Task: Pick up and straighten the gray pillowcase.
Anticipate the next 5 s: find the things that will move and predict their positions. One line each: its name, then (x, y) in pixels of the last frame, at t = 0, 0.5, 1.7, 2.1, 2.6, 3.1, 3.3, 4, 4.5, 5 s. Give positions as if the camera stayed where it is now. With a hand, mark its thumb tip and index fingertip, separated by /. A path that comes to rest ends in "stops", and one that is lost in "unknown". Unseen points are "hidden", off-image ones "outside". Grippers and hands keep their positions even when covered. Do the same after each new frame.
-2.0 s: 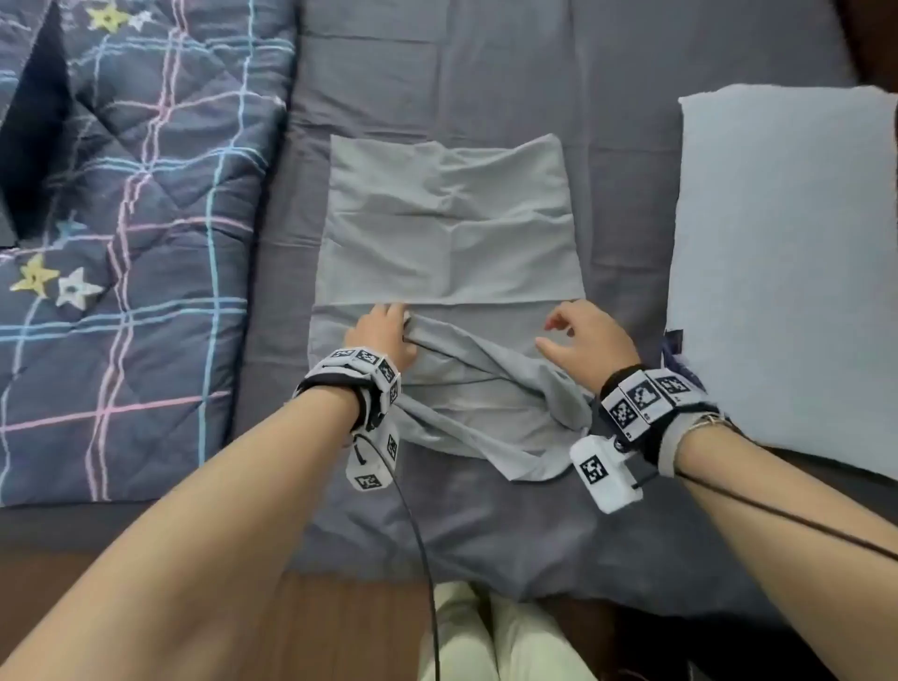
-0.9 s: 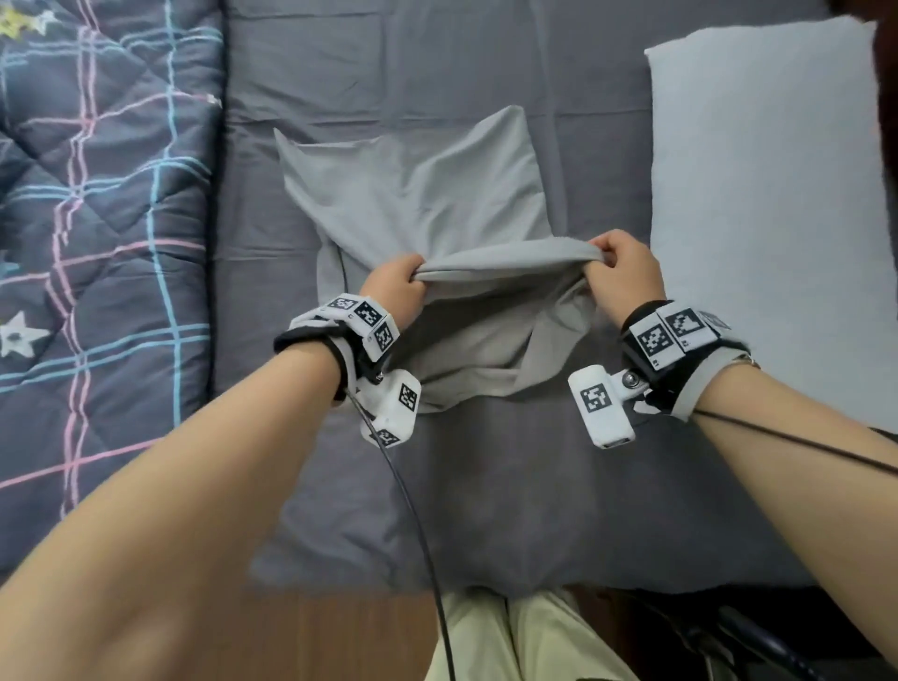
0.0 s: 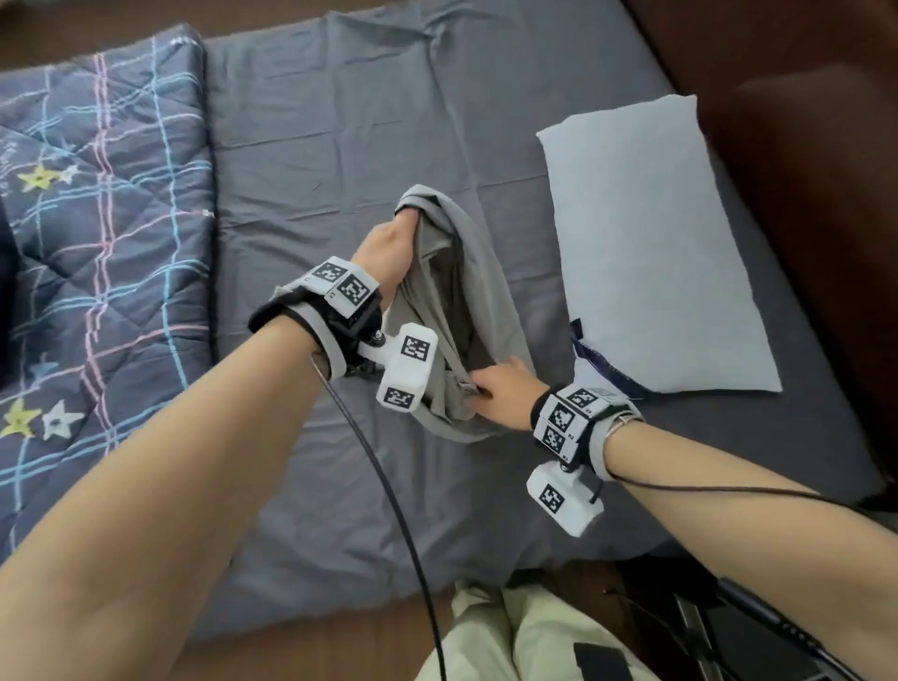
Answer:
gray pillowcase: (456, 302) (483, 304) (521, 310) (519, 307) (534, 296) (538, 325) (525, 330) (479, 298) (504, 280) (522, 287)
white pillow: (652, 250) (652, 250) (629, 252) (633, 254) (667, 354) (651, 373) (629, 388) (601, 381) (613, 389) (649, 387)
left hand: (418, 201)/(430, 234) (442, 175)/(431, 224) (558, 237)/(526, 275) (549, 246)/(523, 278) (643, 329)/(595, 343) (634, 416)/(608, 399) (606, 430)/(591, 407) (530, 287)/(518, 310) (598, 289)/(558, 293) (538, 230)/(501, 237)
right hand: (468, 401)/(486, 406) (546, 375)/(530, 380) (684, 302)/(751, 279) (715, 275)/(712, 282) (809, 367)/(800, 367) (723, 337)/(758, 313) (645, 316)/(698, 288) (636, 351)/(642, 337) (658, 216)/(677, 173) (675, 231)/(688, 237)

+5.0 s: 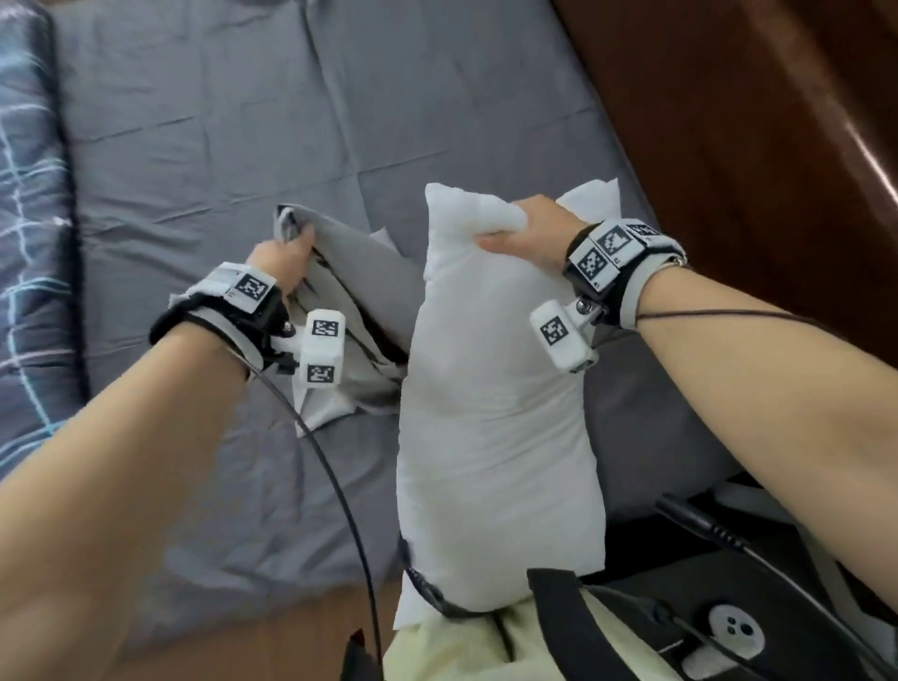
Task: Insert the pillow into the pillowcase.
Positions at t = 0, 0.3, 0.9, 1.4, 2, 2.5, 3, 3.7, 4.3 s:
gray pillowcase: (354, 302) (333, 265) (342, 258) (322, 296) (309, 301) (302, 329) (226, 204) (306, 268) (331, 246)
white pillow: (501, 393) (480, 403) (491, 409) (478, 424) (477, 429) (472, 428) (467, 434) (451, 429) (457, 422)
left hand: (335, 250)/(312, 254) (365, 203)/(356, 216) (292, 187)/(283, 211) (316, 234)/(322, 226) (260, 190)/(257, 248) (238, 317)/(221, 295) (174, 219)/(118, 157) (313, 257)/(301, 238) (310, 258)/(317, 177)
right hand: (471, 246)/(490, 250) (414, 261)/(424, 259) (453, 264)/(484, 191) (428, 296)/(437, 284) (422, 311)/(429, 295) (413, 311)/(420, 294) (394, 315)/(396, 297) (358, 323)/(349, 260) (365, 308)/(387, 232)

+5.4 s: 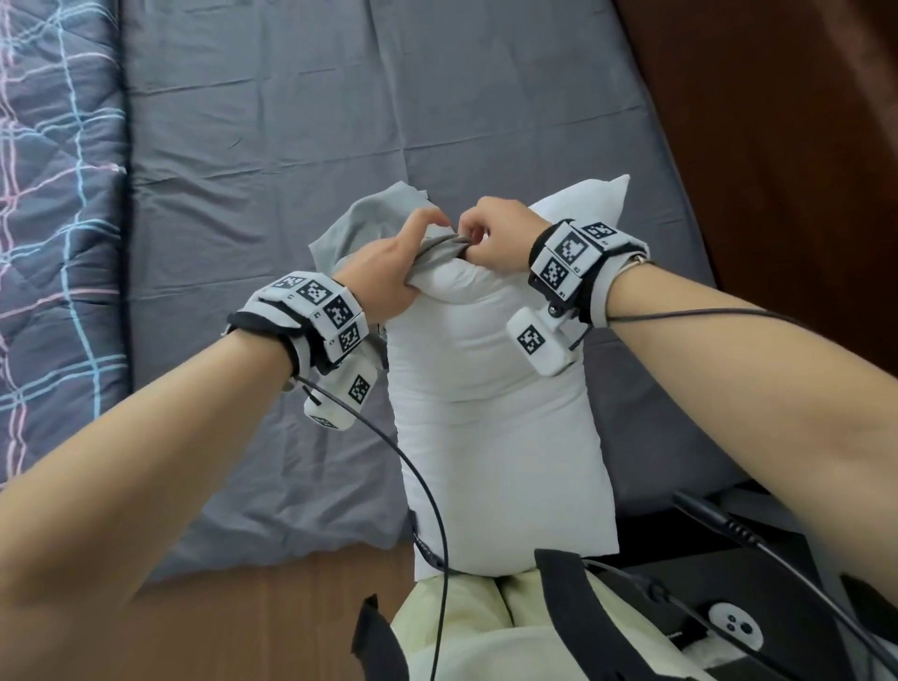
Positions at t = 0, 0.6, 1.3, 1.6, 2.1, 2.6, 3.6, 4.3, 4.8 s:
gray pillowcase: (386, 232) (438, 210) (514, 190) (508, 199) (486, 213) (486, 216) (480, 233) (466, 233) (494, 188)
white pillow: (498, 379) (500, 371) (509, 365) (506, 366) (500, 371) (501, 371) (498, 359) (495, 356) (507, 325)
left hand: (410, 282)/(443, 228) (419, 251)/(428, 192) (397, 257)/(407, 212) (395, 261)/(401, 220) (388, 277)/(397, 242) (362, 260)/(382, 231) (373, 291)/(377, 271) (474, 281)/(473, 231) (526, 233)/(538, 232)
right hand: (466, 251)/(464, 254) (565, 160)/(531, 130) (663, 126)/(656, 125) (637, 184)/(654, 160) (632, 176)/(624, 179) (625, 252)/(612, 238) (622, 263)/(613, 247) (526, 322)/(538, 308) (531, 268)/(529, 260)

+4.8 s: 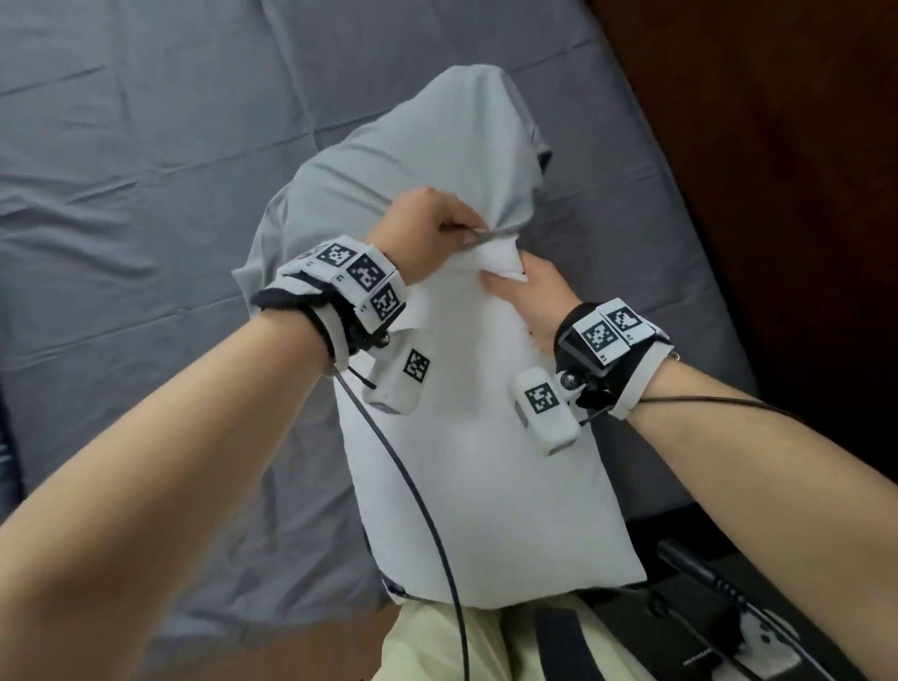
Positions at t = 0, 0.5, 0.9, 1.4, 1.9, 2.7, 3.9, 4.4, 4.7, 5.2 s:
gray pillowcase: (414, 175) (449, 204) (480, 215) (503, 200) (469, 182) (462, 186) (350, 260) (354, 239) (355, 232) (362, 223)
white pillow: (463, 351) (503, 348) (511, 352) (535, 322) (521, 320) (527, 307) (446, 340) (447, 337) (453, 338) (436, 339)
left hand: (467, 232)/(483, 226) (499, 274)/(502, 270) (565, 266)/(569, 265) (556, 291)/(567, 276) (403, 283)/(391, 251) (392, 223)/(402, 206) (400, 343)/(393, 327) (434, 274)/(427, 233) (426, 257)/(421, 232) (459, 238)/(467, 237)
right hand: (481, 274)/(478, 262) (551, 326)/(568, 301) (541, 395)/(546, 347) (585, 330)/(600, 289) (511, 366)/(548, 314) (489, 343)/(491, 314) (526, 386)/(562, 347) (525, 421)/(559, 371) (505, 372)/(531, 353) (486, 358)/(504, 317)

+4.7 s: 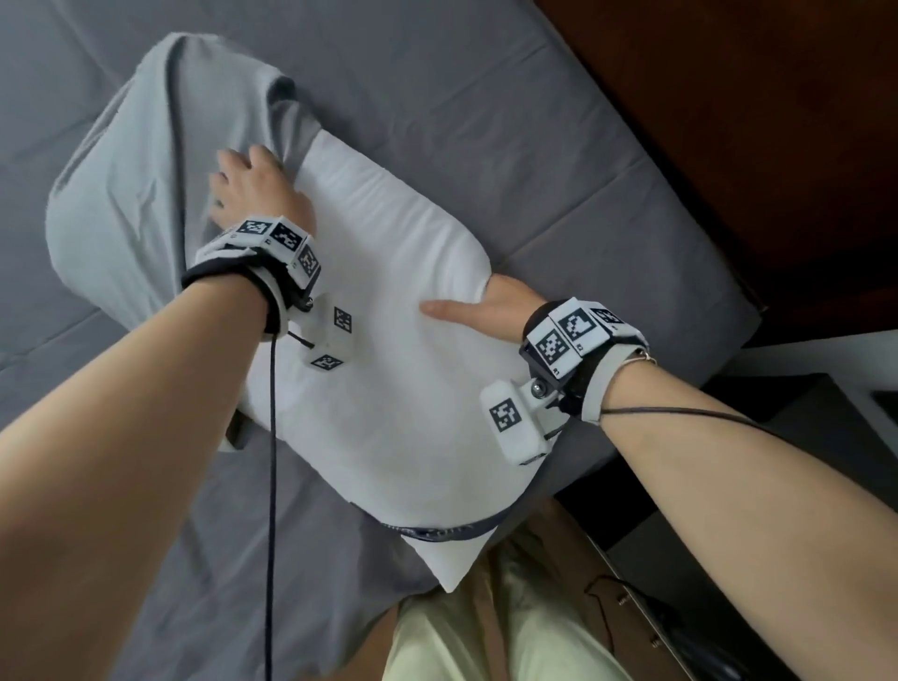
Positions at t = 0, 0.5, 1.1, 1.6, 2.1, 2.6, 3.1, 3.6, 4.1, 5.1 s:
gray pillowcase: (168, 183) (167, 164) (246, 111) (277, 150) (353, 132) (359, 123) (337, 136) (187, 72) (256, 150) (311, 99)
white pillow: (344, 288) (325, 296) (354, 244) (361, 257) (393, 219) (397, 220) (396, 212) (306, 157) (314, 213) (343, 203)
left hand: (282, 197)/(268, 168) (308, 155)/(325, 156) (375, 204)/(390, 207) (405, 256)/(407, 217) (502, 240)/(512, 244) (260, 270)/(239, 247) (241, 238)/(252, 238) (192, 288)/(198, 320) (232, 365)/(215, 380) (442, 179)/(440, 184)
right hand: (411, 306)/(453, 285) (392, 301)/(405, 247) (430, 236)/(462, 215) (481, 372)/(506, 292) (464, 276)/(470, 239) (450, 307)/(463, 243) (402, 344)/(390, 312) (335, 181)/(333, 186) (289, 317)/(320, 284) (432, 326)/(424, 309)

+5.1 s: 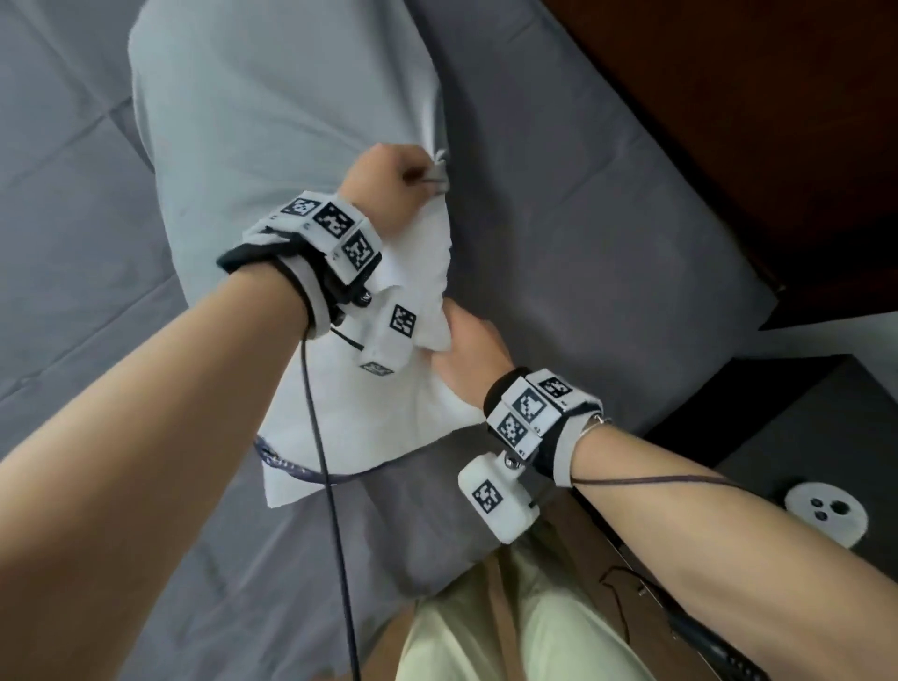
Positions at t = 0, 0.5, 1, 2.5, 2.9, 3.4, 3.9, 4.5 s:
gray pillowcase: (281, 105) (304, 138) (319, 163) (269, 200) (292, 195) (298, 166) (316, 165) (311, 142)
white pillow: (323, 211) (363, 199) (360, 217) (309, 234) (324, 224) (336, 220) (349, 212) (369, 226)
left hand: (424, 177)/(423, 182) (434, 231)/(450, 208) (266, 346)/(236, 309) (213, 379)/(206, 356) (418, 324)/(422, 274) (477, 232)/(486, 240) (486, 230)/(498, 240) (457, 216)/(448, 208)
right hand: (423, 331)/(415, 313) (494, 257)/(554, 222) (354, 422)/(363, 316) (426, 332)/(452, 288) (462, 398)/(486, 374) (461, 338)/(478, 322) (463, 284)/(486, 265) (464, 353)/(467, 340)

